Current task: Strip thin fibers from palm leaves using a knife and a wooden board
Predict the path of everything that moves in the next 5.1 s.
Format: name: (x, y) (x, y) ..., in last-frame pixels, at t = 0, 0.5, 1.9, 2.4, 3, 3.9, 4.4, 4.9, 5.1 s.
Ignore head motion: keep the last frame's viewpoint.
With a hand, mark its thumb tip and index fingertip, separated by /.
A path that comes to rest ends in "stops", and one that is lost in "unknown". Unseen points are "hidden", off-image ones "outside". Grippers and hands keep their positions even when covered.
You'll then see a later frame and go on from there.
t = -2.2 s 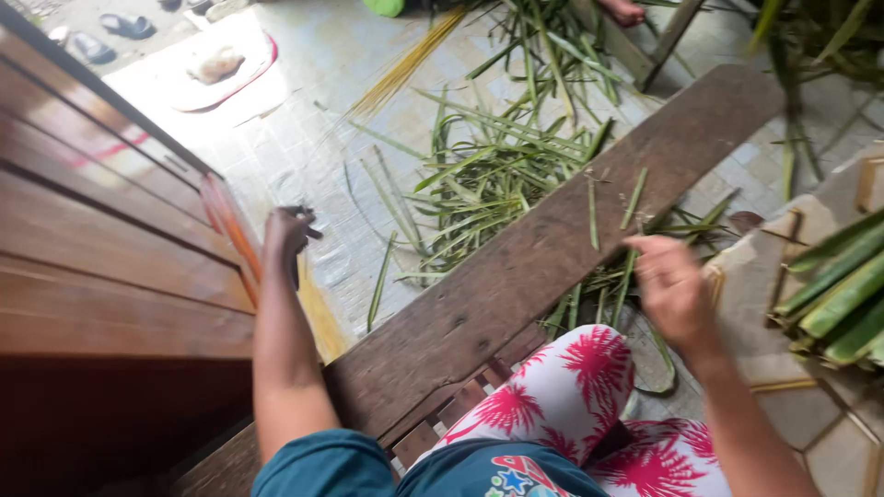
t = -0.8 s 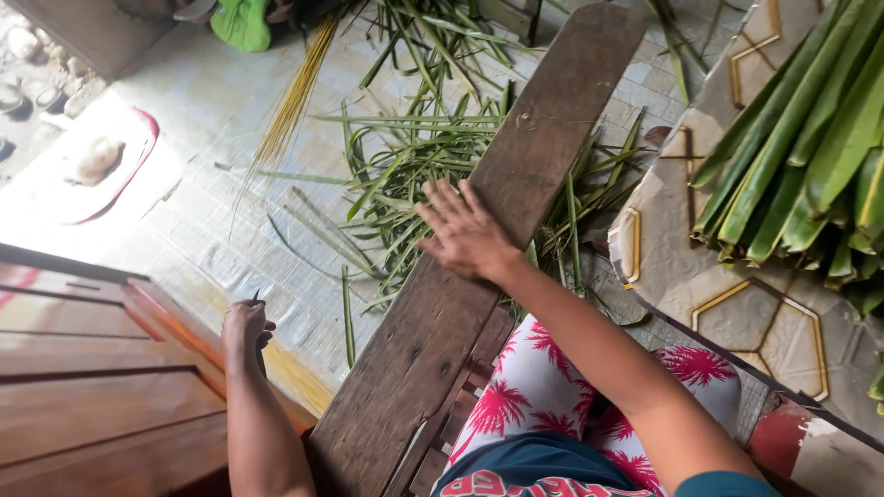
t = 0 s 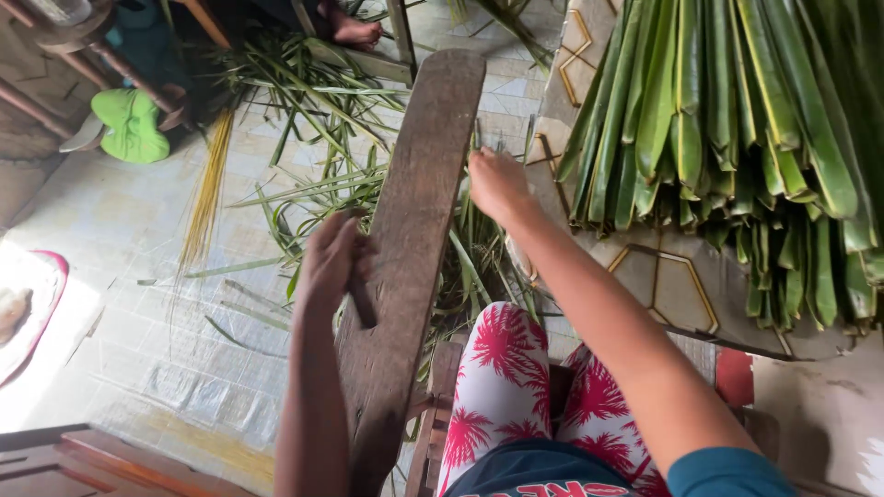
small knife with wooden handle: (359, 290) (441, 263) (444, 263) (443, 260) (446, 264) (437, 271) (433, 247) (446, 247) (445, 246)
palm leaf with thin midrib: hidden hidden hidden (594, 102) (583, 122) (398, 163) (378, 139) (402, 129) (400, 127)
left hand: (352, 222)/(362, 213) (447, 241)/(458, 239) (447, 240)/(464, 237) (446, 238)/(457, 234) (462, 237)/(471, 240) (453, 235)/(446, 235) (424, 218)/(437, 218) (442, 231)/(452, 222) (442, 232)/(452, 222)
right hand: (479, 182)/(478, 165) (821, 145)/(845, 132) (782, 170)/(799, 138) (569, 203)/(583, 176) (572, 210)/(601, 165) (481, 282)/(497, 241) (465, 218)/(467, 221) (469, 208)/(474, 214) (467, 207)/(472, 213)

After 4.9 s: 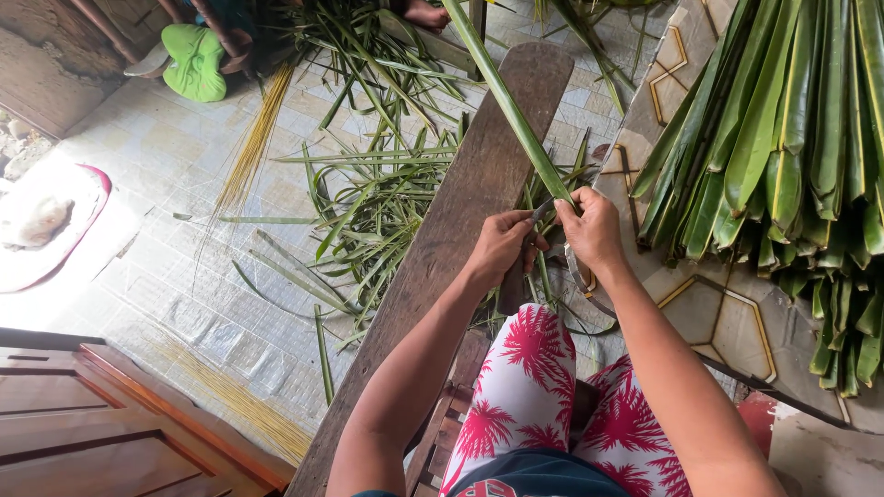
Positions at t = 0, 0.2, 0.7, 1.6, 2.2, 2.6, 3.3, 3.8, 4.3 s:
small knife with wooden handle: (525, 237) (525, 237) (524, 237) (484, 247) (410, 235) (377, 230) (346, 233) (425, 232) (444, 210)
palm leaf with thin midrib: (511, 110) (511, 107) (499, 109) (482, 158) (492, 229) (572, 271) (550, 206) (529, 144) (466, 186)
left hand: (527, 220)/(534, 214) (527, 221)/(535, 214) (525, 223)/(533, 223) (499, 205)/(500, 202) (416, 188)/(422, 186) (371, 189)/(376, 186) (333, 196)/(334, 192) (431, 179)/(436, 179) (457, 180)/(455, 187)
right hand: (558, 203)/(562, 211) (559, 202)/(561, 210) (554, 208)/(562, 212) (556, 254)/(565, 254) (631, 339)/(633, 337) (763, 380)/(762, 374) unknown

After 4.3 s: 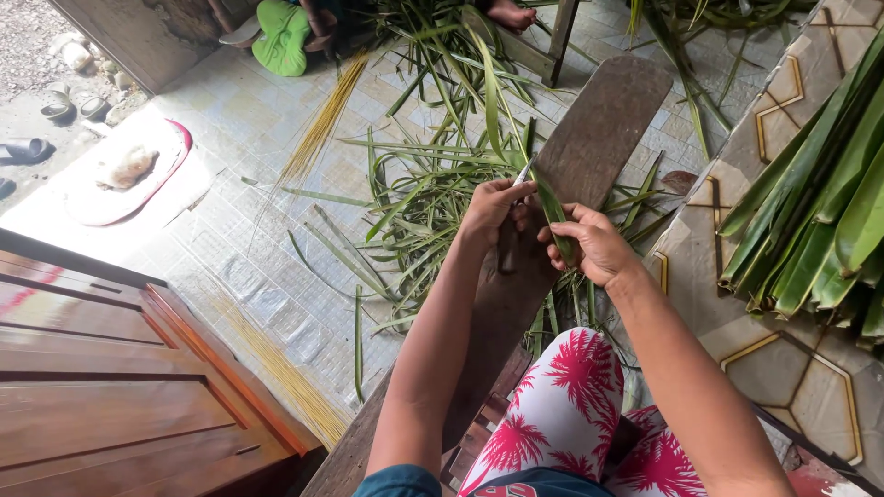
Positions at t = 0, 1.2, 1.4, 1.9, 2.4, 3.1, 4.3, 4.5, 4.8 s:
small knife with wooden handle: (512, 214) (457, 196) (477, 204) (505, 205) (499, 207) (601, 278) (601, 280) stops
palm leaf with thin midrib: (541, 193) (413, 149) (455, 148) (470, 114) (627, 285) (641, 321) (658, 310) stops
left hand: (533, 186)/(528, 192) (427, 149)/(436, 161) (457, 150)/(461, 161) (516, 159)/(515, 170) (506, 166)/(509, 173) (634, 260)/(624, 271) (625, 255)/(640, 242) (625, 258)/(642, 247) (629, 264)/(641, 253)
right hand: (553, 224)/(554, 212) (588, 160)/(588, 183) (557, 128)/(568, 139) (547, 192)/(540, 198) (751, 405)/(736, 395) (633, 282)/(626, 290) (647, 268)/(641, 273) (649, 269)/(644, 263) (651, 265)/(648, 260)

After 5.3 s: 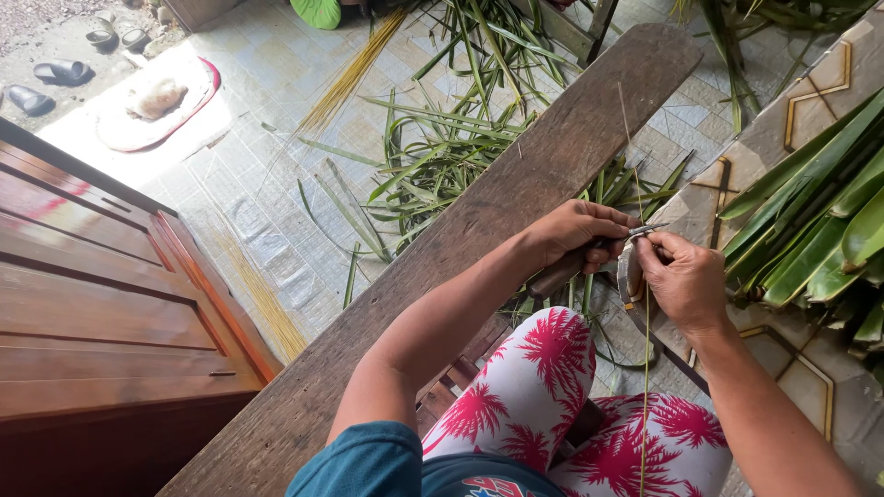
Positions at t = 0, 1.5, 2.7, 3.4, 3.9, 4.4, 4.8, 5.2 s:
small knife with wooden handle: (591, 254) (492, 193) (579, 253) (485, 171) (579, 256) (544, 217) (515, 194) (464, 180)
left hand: (623, 231)/(636, 228) (524, 143)/(537, 136) (614, 231)/(629, 228) (492, 119)/(504, 107) (614, 233)/(626, 232) (577, 181)/(585, 180) (547, 157)/(555, 150) (490, 126)/(496, 118)
right hand: (647, 243)/(644, 237) (623, 258)/(619, 261) (642, 245)/(634, 242) (625, 266)/(617, 263) (636, 249)/(632, 247) (624, 264)/(620, 257) stops

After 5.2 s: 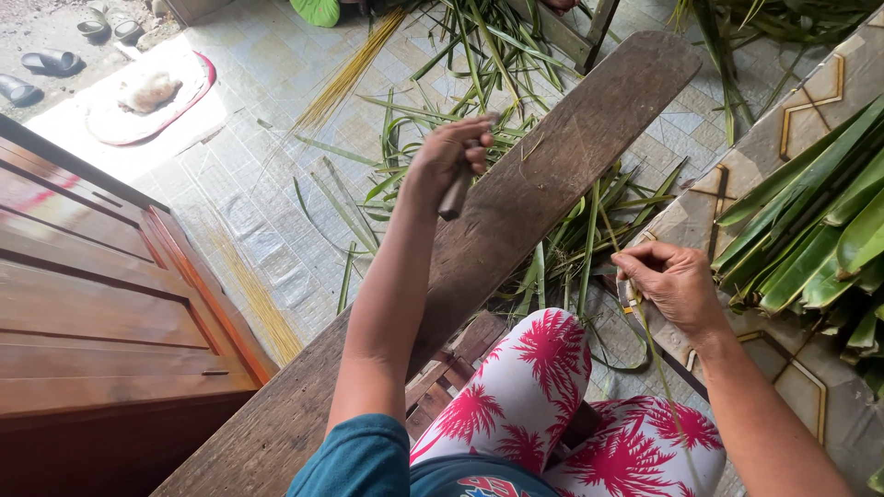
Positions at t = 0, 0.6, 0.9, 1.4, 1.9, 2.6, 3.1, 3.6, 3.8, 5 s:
small knife with wooden handle: (463, 177) (560, 244) (534, 210) (493, 187) (552, 233) (539, 212) (477, 184) (563, 246) (555, 225) (577, 246)
palm leaf with thin midrib: (637, 301) (641, 298) (642, 301) (640, 305) (642, 302) (637, 301) (640, 301) (644, 303) (642, 302) (660, 288)
left hand: (489, 122)/(495, 115) (600, 220)/(611, 218) (566, 175)/(573, 168) (522, 143)/(527, 136) (588, 204)/(605, 200) (572, 172)/(583, 170) (505, 125)/(518, 120) (604, 219)/(615, 218) (589, 191)/(600, 192) (616, 220)/(636, 217)
right hand: (619, 261)/(619, 258) (626, 255)/(625, 248) (618, 261)/(623, 256) (613, 266)/(614, 261) (637, 247)/(630, 247) (625, 262)/(617, 258) (628, 261)/(617, 259) (636, 247)/(626, 245) (631, 254)/(620, 255) (655, 240)/(641, 243)

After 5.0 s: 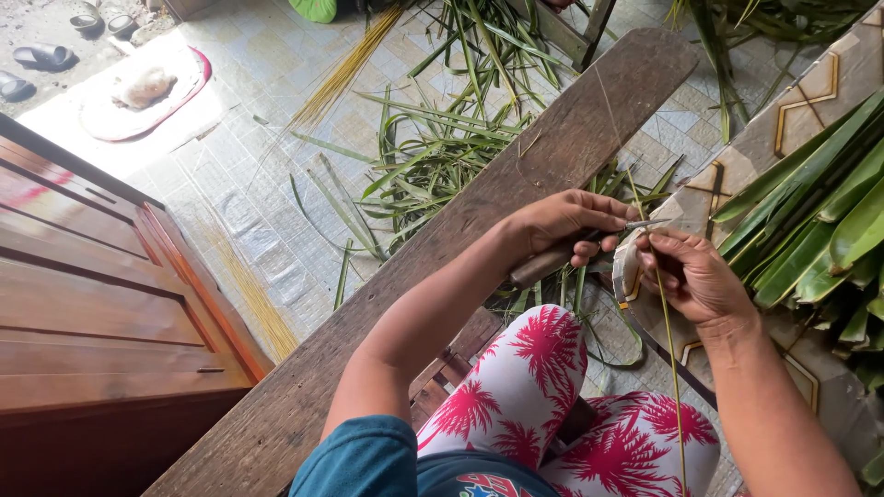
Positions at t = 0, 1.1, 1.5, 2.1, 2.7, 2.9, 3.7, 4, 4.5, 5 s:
small knife with wooden handle: (577, 244) (458, 161) (464, 164) (473, 168) (579, 240) (553, 219) (586, 251) (589, 253) (591, 272) (596, 273)
palm leaf with thin midrib: (660, 287) (654, 297) (658, 294) (666, 297) (657, 294) (657, 299) (654, 265) (652, 264) (650, 256) (644, 249)
left hand: (617, 219)/(636, 216) (476, 110)/(490, 101) (463, 150)/(467, 141) (500, 137)/(525, 114) (616, 208)/(626, 200) (589, 166)/(599, 155) (617, 220)/(628, 209) (621, 224)/(634, 213) (629, 238)/(638, 229) (634, 236)/(634, 231)
right hand: (656, 239)/(642, 242) (641, 264)/(632, 275) (644, 255)/(634, 266) (653, 240)/(641, 246) (654, 237)/(643, 242) (649, 241)/(640, 248) (642, 238)/(647, 235) (646, 235)/(645, 237) (644, 248)/(644, 249) (640, 246)/(641, 246)

